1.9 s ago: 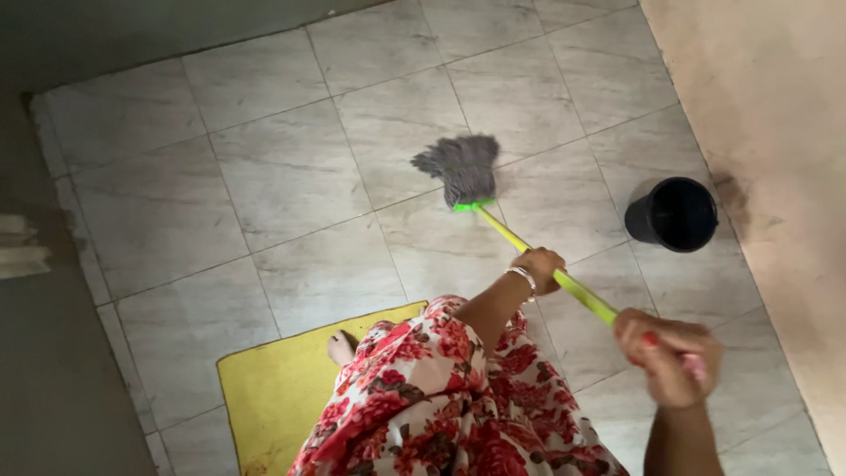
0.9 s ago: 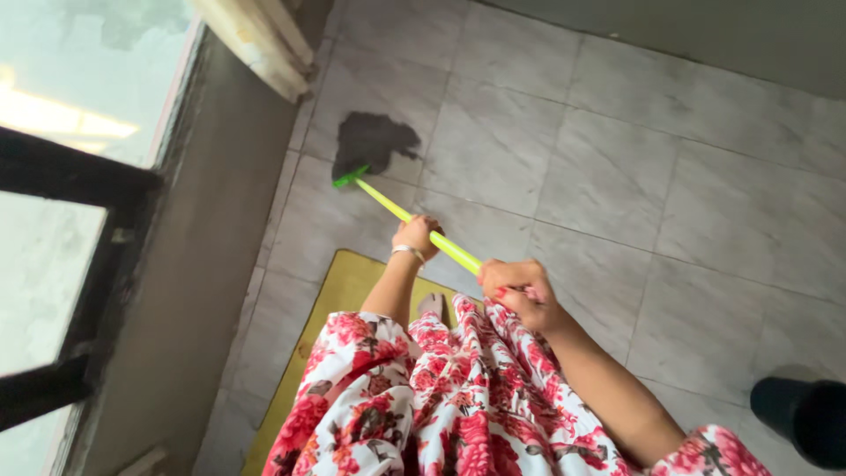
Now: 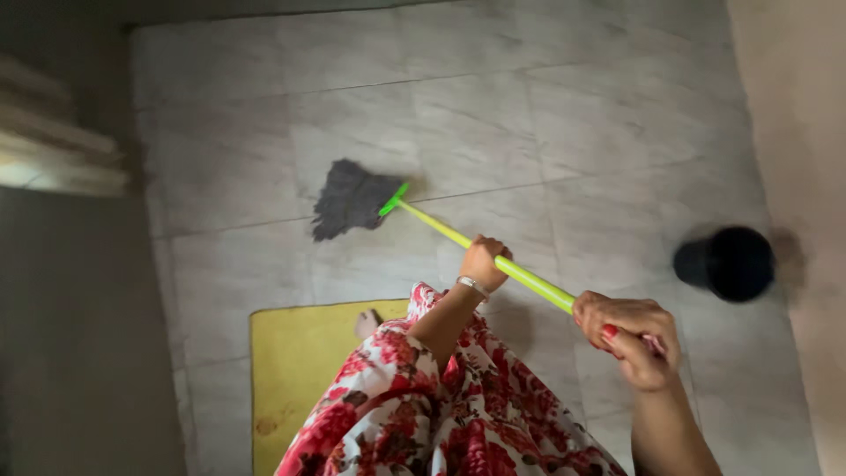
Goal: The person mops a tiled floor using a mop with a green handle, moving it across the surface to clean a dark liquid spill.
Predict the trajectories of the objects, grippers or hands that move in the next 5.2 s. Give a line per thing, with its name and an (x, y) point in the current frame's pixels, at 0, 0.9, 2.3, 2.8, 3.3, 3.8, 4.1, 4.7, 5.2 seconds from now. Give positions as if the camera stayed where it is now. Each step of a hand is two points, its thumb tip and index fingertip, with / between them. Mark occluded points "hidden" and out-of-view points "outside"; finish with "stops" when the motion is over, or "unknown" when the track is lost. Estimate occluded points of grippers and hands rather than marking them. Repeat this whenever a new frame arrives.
mop with green handle and gray head: (449, 233) (492, 229) (414, 253) (564, 235) (509, 245) (305, 287) (167, 349) (385, 274) (549, 243)
left hand: (509, 254)/(503, 258) (570, 273)/(563, 269) (492, 269)/(491, 268) (600, 291)/(596, 290) (588, 288)/(584, 283) (395, 278)/(396, 267) (271, 318)/(272, 313) (472, 286)/(472, 281) (591, 298)/(587, 295)
right hand: (612, 335)/(623, 356) (763, 321)/(743, 346) (594, 343)/(606, 354) (665, 346)/(655, 328) (789, 335)/(761, 360) (520, 253)/(520, 280) (279, 360)/(297, 367) (561, 357)/(564, 366) (657, 360)/(655, 388)

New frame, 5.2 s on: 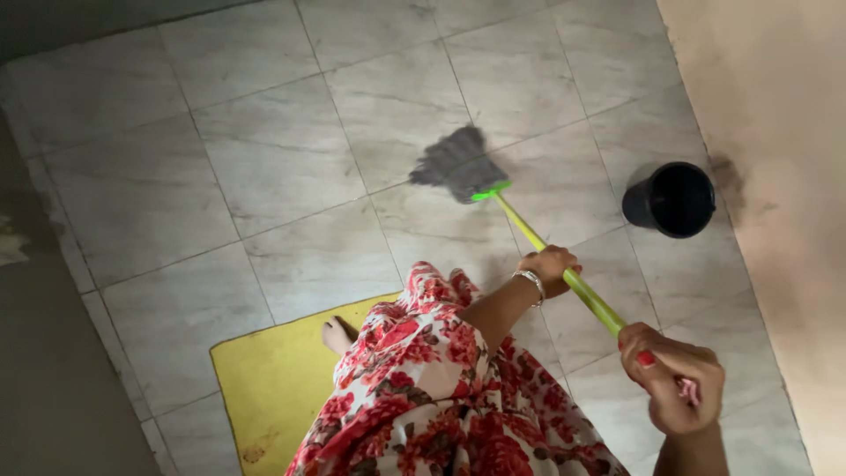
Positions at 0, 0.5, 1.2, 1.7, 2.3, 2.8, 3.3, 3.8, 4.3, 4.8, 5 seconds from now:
mop with green handle and gray head: (527, 231) (489, 254) (161, 401) (183, 399) (460, 282) (510, 253) (343, 339) (121, 449) (249, 337) (514, 232) (554, 224)
left hand: (578, 278)/(575, 274) (574, 287)/(572, 284) (270, 346)/(271, 334) (301, 344)/(300, 340) (555, 300)/(553, 297) (576, 293)/(570, 294) (448, 340)/(450, 330) (244, 385)/(246, 379) (360, 315)/(361, 305) (571, 282)/(572, 276) (588, 276)/(586, 272)
right hand: (649, 355)/(650, 383) (789, 332)/(778, 348) (283, 384)/(305, 384) (288, 466)/(311, 453) (662, 396)/(686, 417) (620, 353)/(617, 338) (540, 452)/(558, 446) outside/(239, 474) (401, 408)/(418, 412) (731, 366)/(725, 399) (680, 360)/(670, 364)

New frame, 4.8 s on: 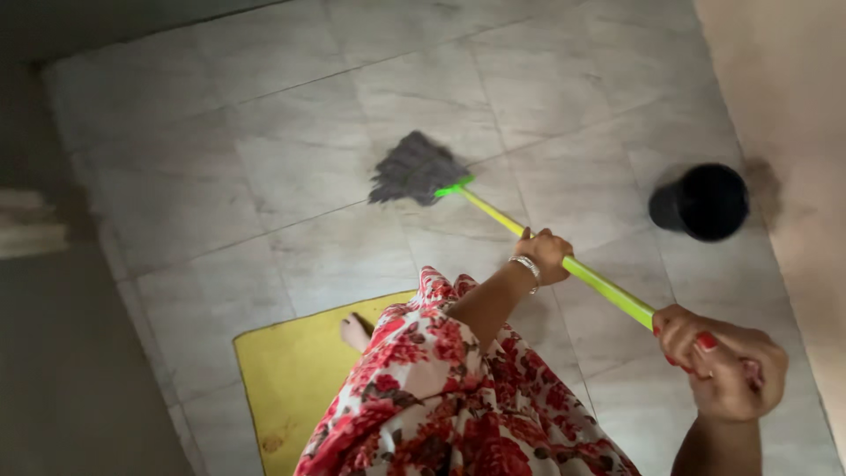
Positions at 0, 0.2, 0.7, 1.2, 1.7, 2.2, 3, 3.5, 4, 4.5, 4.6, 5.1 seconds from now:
mop with green handle and gray head: (504, 219) (544, 210) (479, 227) (259, 308) (155, 370) (366, 249) (487, 215) (302, 271) (121, 376) (280, 285) (335, 271) (520, 227)
left hand: (565, 269)/(566, 263) (582, 263)/(581, 260) (558, 263)/(552, 259) (363, 289)/(356, 275) (274, 318)/(274, 319) (452, 260)/(454, 256) (564, 252)/(557, 246) (397, 256)/(393, 242) (233, 317)/(230, 319) (382, 268)/(385, 265) (431, 266)/(435, 262) (571, 270)/(561, 270)
right hand: (712, 339)/(707, 373) (663, 336)/(653, 340) (720, 301)/(716, 328) (445, 295)/(459, 303) (248, 426)/(272, 418) (530, 342)/(545, 355) (767, 312)/(718, 299) (500, 259)/(504, 274) (203, 378)/(224, 384) (429, 306)/(441, 344) (518, 302)/(518, 346) (633, 338)/(620, 366)

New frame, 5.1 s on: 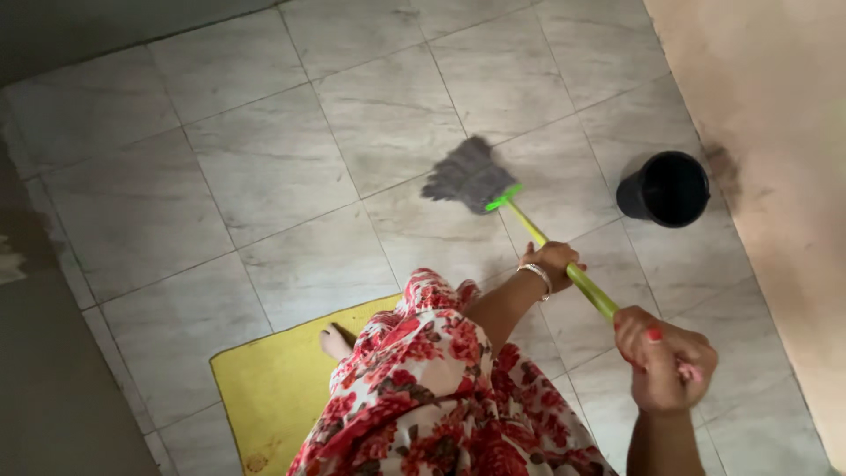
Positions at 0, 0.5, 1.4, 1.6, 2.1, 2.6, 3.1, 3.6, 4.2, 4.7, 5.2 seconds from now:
mop with green handle and gray head: (534, 231) (473, 251) (122, 430) (190, 385) (440, 263) (501, 245) (364, 292) (104, 398) (318, 278) (519, 216) (456, 240)
left hand: (582, 272)/(572, 272) (559, 277)/(554, 276) (239, 365)/(235, 356) (309, 321)/(304, 328) (526, 274)/(522, 275) (580, 285)/(572, 279) (453, 285)/(452, 282) (224, 339)/(221, 343) (405, 261)/(403, 265) (570, 253)/(558, 250) (540, 264)/(532, 258)
right hand: (664, 340)/(651, 368) (783, 327)/(728, 318) (217, 430)/(236, 431) (295, 413)/(312, 418) (599, 354)/(618, 384) (684, 315)/(677, 314) (593, 253)/(592, 286) (208, 407)/(220, 412) (440, 342)/(459, 365) (619, 314)/(623, 323) (702, 276)/(696, 311)

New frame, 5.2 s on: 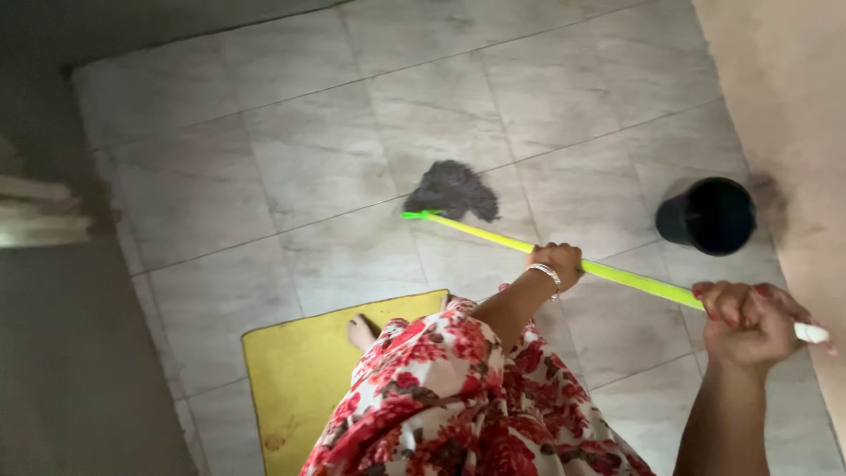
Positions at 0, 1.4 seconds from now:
mop with green handle and gray head: (504, 241) (418, 247)
left hand: (583, 273)/(575, 265) (505, 249)/(500, 254)
right hand: (762, 295)/(751, 331) (570, 316)/(589, 345)

